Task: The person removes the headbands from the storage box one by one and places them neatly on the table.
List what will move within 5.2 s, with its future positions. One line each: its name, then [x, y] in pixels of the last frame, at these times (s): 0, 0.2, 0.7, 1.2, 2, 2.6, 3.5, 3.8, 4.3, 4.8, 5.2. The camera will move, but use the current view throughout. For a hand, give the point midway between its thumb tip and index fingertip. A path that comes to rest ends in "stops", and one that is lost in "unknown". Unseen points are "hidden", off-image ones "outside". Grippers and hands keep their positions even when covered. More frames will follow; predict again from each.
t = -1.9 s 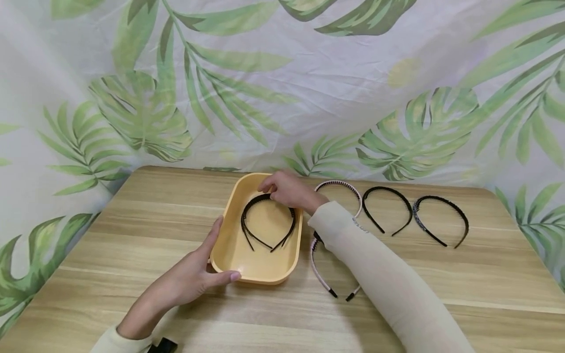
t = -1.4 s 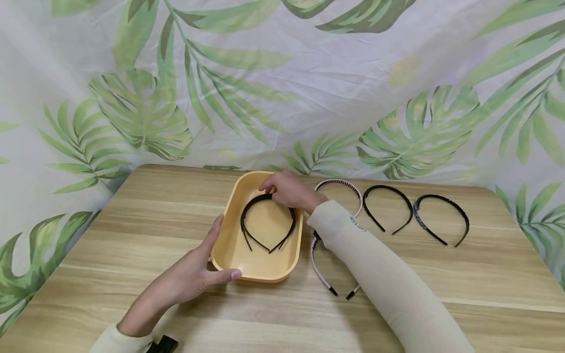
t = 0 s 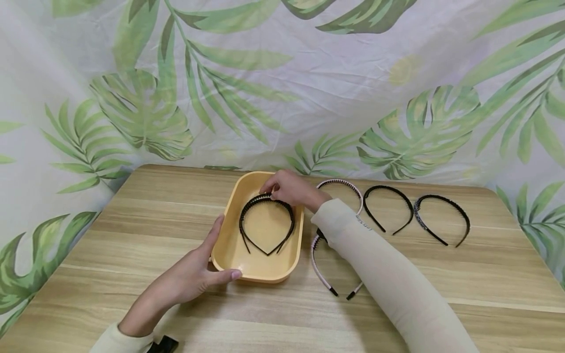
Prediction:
black toothed headband: [267, 221] [267, 221] [267, 218] [268, 212] [292, 202] [329, 212] [374, 239] [386, 248] [397, 258] [403, 264] [403, 266]
right hand: [256, 195] [256, 194] [256, 192] [259, 184] [285, 175] [320, 182] [361, 208] [370, 217] [381, 226] [384, 232] [384, 234]

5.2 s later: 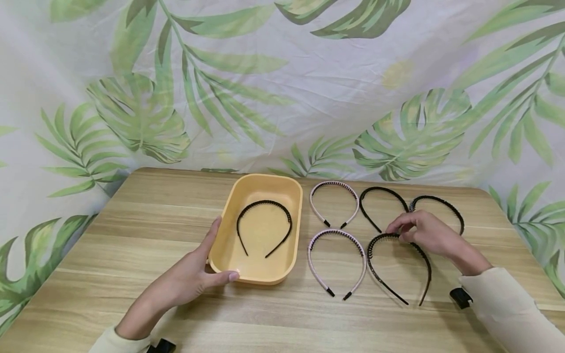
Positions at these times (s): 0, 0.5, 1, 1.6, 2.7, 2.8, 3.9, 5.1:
right hand: [379, 234] [379, 235] [379, 235] [381, 231] [357, 211] [351, 211] [300, 202] [260, 196]

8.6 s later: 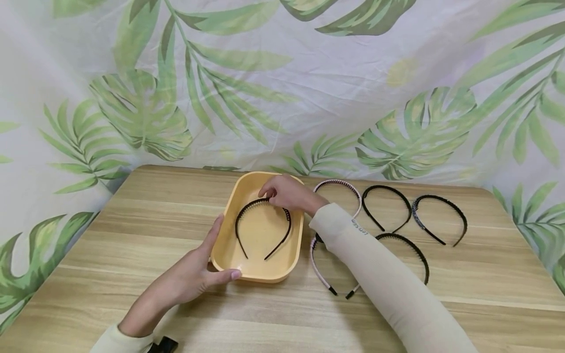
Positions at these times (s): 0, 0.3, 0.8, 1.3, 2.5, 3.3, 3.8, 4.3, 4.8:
black toothed headband: [263, 226] [263, 225] [262, 225] [261, 222] [291, 201] [349, 214] [385, 231] [413, 247] [446, 262]
right hand: [256, 197] [255, 198] [255, 197] [253, 195] [286, 172] [341, 183] [371, 197] [395, 211] [422, 227]

